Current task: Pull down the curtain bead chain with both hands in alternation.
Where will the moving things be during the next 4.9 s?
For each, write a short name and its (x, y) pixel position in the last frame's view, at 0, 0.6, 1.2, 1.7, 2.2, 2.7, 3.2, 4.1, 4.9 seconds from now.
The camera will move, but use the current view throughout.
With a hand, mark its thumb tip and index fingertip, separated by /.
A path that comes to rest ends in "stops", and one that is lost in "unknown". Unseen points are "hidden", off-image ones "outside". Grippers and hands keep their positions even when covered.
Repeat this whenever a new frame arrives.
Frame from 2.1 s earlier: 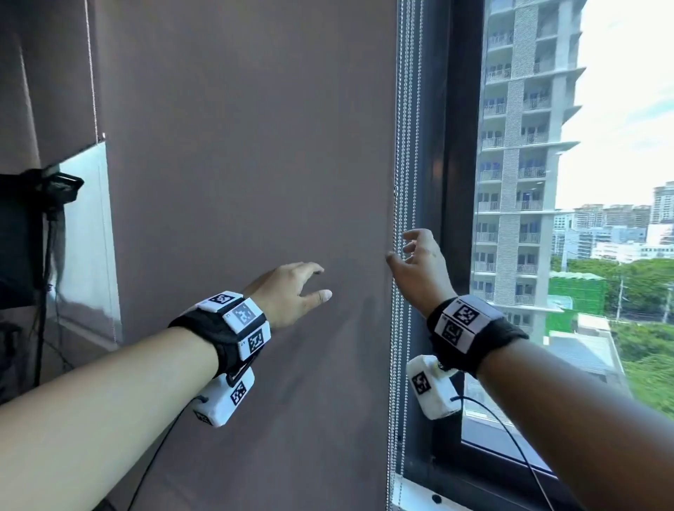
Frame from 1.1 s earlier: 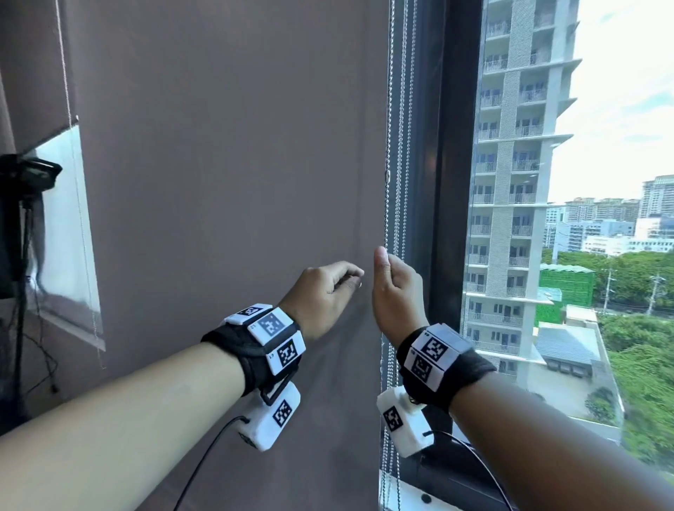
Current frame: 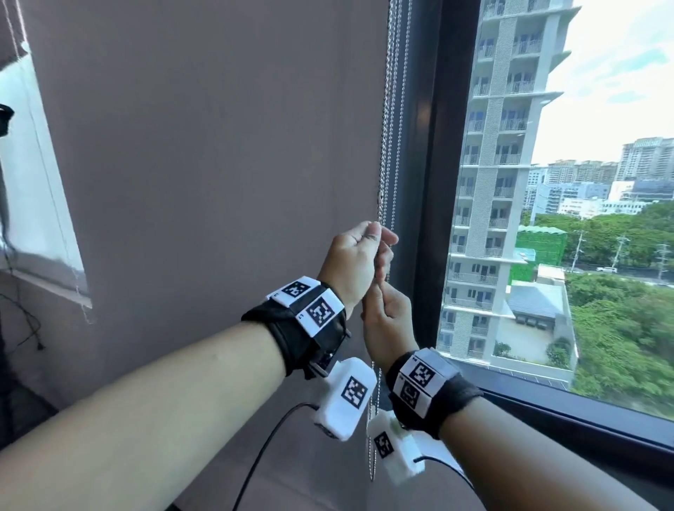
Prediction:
metal bead chain loop: (380, 237) (363, 251) (359, 260) (361, 268) (367, 260) (369, 255) (364, 253) (367, 261) (370, 253)
gray roller blind: (216, 221) (212, 218) (208, 217) (215, 231) (220, 223) (216, 219) (213, 216) (214, 206) (215, 190)
left hand: (374, 226)/(393, 247) (358, 263)/(366, 283) (352, 322)/(352, 341) (332, 286)/(351, 288) (365, 227)/(383, 246) (366, 236)/(373, 254) (359, 281)/(366, 281) (361, 302)/(372, 313) (365, 230)/(376, 249)
right hand: (370, 278)/(372, 311) (376, 299)/(361, 293) (360, 182)/(364, 217) (356, 234)/(357, 273) (353, 300)/(359, 336) (363, 314)/(355, 319) (373, 199)/(349, 203) (371, 213)/(371, 248) (355, 289)/(358, 317)

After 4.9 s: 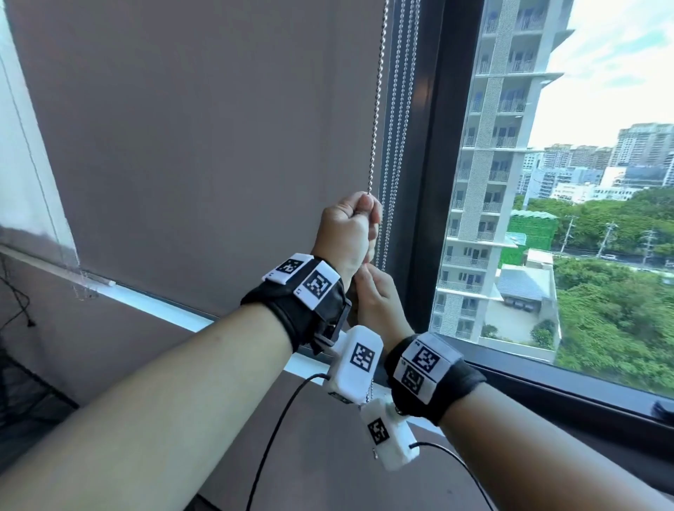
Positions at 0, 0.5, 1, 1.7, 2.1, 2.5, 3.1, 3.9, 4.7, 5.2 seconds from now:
metal bead chain loop: (369, 227) (361, 212) (360, 224) (371, 214) (376, 207) (368, 189) (360, 222) (369, 212) (373, 192) (358, 211)
gray roller blind: (209, 158) (202, 146) (199, 129) (205, 115) (205, 100) (201, 85) (193, 73) (202, 51) (206, 23) (202, 22)
left hand: (364, 203)/(375, 222) (360, 210)/(374, 215) (355, 257)/(366, 262) (346, 178)/(371, 192) (374, 170)/(385, 193) (365, 176)/(374, 197) (357, 246)/(364, 260) (351, 163)/(384, 187) (375, 199)/(377, 218) (366, 224)/(374, 251)
right hand: (353, 264)/(355, 291) (372, 203)/(349, 185) (371, 118)/(367, 156) (361, 215)/(350, 253) (357, 243)/(355, 277) (380, 208)/(363, 202) (360, 129)/(361, 153) (362, 227)/(363, 256) (391, 159)/(368, 153) (373, 110)/(374, 151)

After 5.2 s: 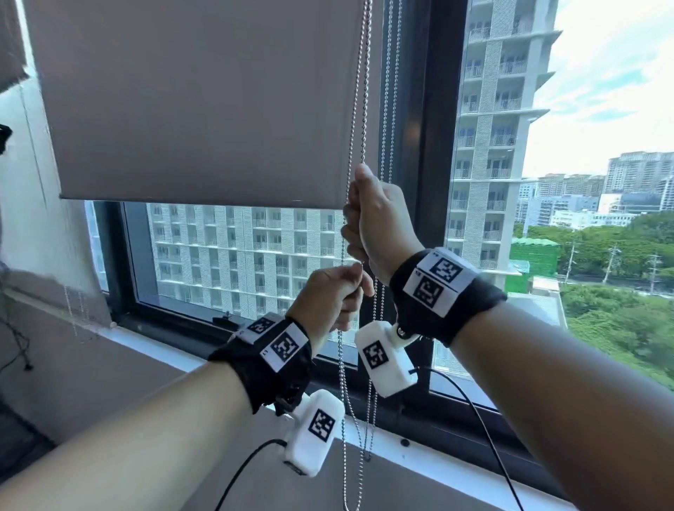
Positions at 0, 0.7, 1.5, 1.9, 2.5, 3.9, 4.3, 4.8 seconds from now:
metal bead chain loop: (353, 258) (366, 248) (365, 241) (366, 249) (373, 247) (360, 247) (367, 255) (368, 261)
gray roller blind: (209, 101) (208, 82) (211, 70) (207, 59) (206, 53) (117, 48) (91, 46) hidden
left hand: (361, 269)/(369, 296) (356, 188)/(386, 205) (367, 236)/(373, 252) (366, 285)/(373, 289) (361, 271)/(370, 279) (362, 255)/(376, 263) (369, 278)/(375, 285) (346, 248)/(368, 254)
right hand: (363, 167)/(365, 204) (362, 261)/(369, 296) (371, 254)/(354, 234) (367, 152)/(356, 186) (372, 196)/(379, 237) (372, 214)/(355, 197) (375, 159)/(373, 192) (365, 235)/(347, 262)

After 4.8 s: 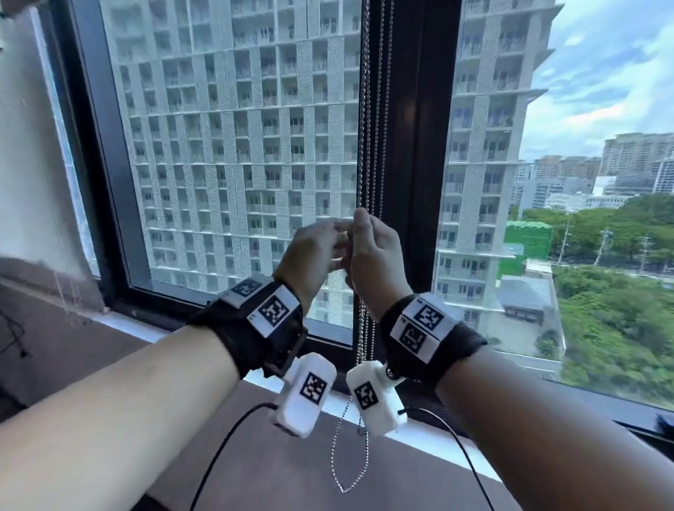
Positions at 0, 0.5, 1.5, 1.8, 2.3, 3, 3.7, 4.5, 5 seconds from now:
metal bead chain loop: (360, 237) (365, 227) (356, 246) (356, 242) (369, 223) (358, 226) (355, 248) (362, 228) (363, 228)
left hand: (338, 224)/(361, 230) (363, 194)/(379, 210) (355, 275)/(364, 283) (346, 278)/(361, 285) (355, 175)/(385, 192) (354, 202)/(369, 217) (352, 280)/(364, 296) (338, 245)/(360, 259) (361, 198)/(381, 213)
right hand: (357, 211)/(339, 239) (360, 227)/(357, 258) (359, 135)/(362, 172) (357, 169)/(359, 205) (368, 223)/(367, 253) (368, 239)/(349, 233) (359, 148)/(358, 177) (361, 203)/(360, 235) (360, 262)/(356, 290)

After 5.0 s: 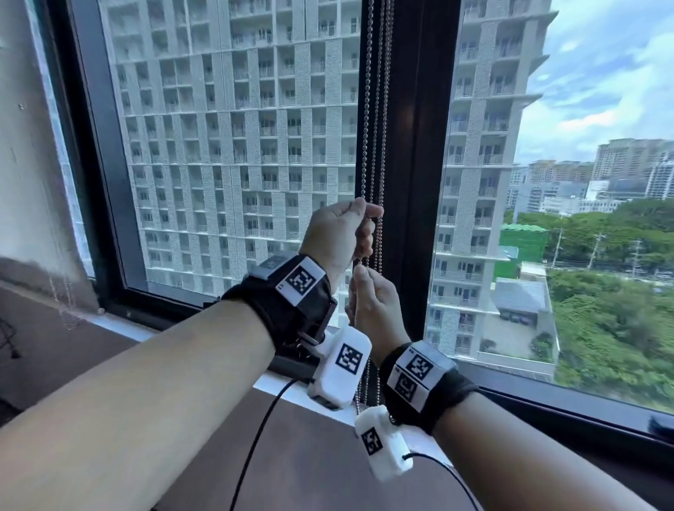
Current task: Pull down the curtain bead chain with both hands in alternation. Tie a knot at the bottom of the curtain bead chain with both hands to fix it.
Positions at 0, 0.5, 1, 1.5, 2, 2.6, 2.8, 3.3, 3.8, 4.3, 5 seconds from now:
metal bead chain loop: (362, 232) (356, 241) (353, 239) (359, 243) (371, 237) (375, 223) (376, 219) (374, 220) (377, 219) (379, 222) (367, 226)
left hand: (361, 202)/(379, 216) (347, 235)/(362, 235) (352, 265)/(358, 267) (352, 286)/(360, 278) (359, 260)/(375, 270) (369, 230)/(363, 221) (373, 227)/(364, 218) (370, 213)/(350, 203) (381, 220)/(374, 210) (377, 218)/(385, 228) (370, 223)/(379, 228)
right hand: (358, 266)/(355, 293) (358, 281)/(345, 287) (362, 167)/(337, 176) (362, 161)/(358, 183) (373, 168)/(367, 191) (383, 168)/(365, 181) (385, 171)/(367, 182) (382, 171)/(367, 186) (383, 174)/(368, 186) (376, 173)/(362, 183) (364, 211)/(369, 179)

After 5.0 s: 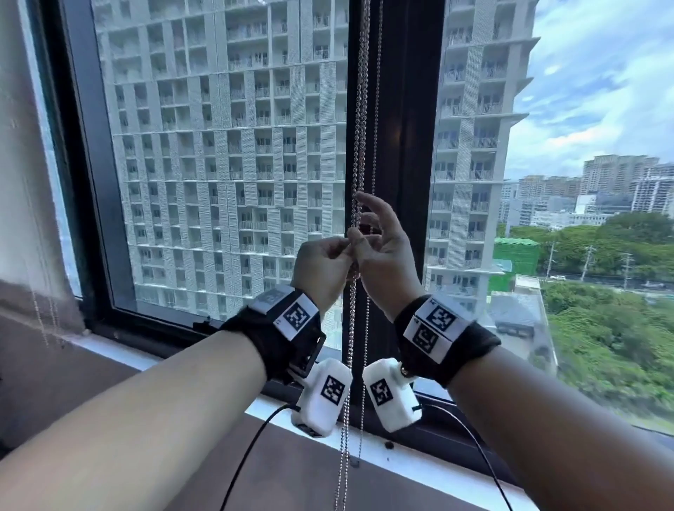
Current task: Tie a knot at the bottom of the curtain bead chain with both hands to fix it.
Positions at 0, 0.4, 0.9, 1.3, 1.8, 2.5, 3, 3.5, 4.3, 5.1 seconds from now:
metal bead chain loop: (354, 248) (321, 258) (313, 260) (320, 242) (324, 239) (328, 237) (323, 236) (323, 240) (327, 260) (332, 263)
left hand: (357, 245)/(366, 250) (322, 245)/(334, 252) (300, 246)/(313, 259) (310, 246)/(315, 248) (311, 233)/(316, 247) (334, 255)/(342, 259) (323, 246)/(334, 252) (296, 250)/(297, 246) (329, 288)/(325, 294) (321, 288)/(330, 305)
right hand: (351, 233)/(355, 202) (318, 304)/(315, 301) (322, 230)/(318, 231) (305, 213)/(306, 223) (312, 218)/(311, 225) (316, 216)/(319, 219) (311, 216)/(307, 219) (318, 226)/(313, 229) (324, 255)/(314, 249) (329, 260)/(320, 231)

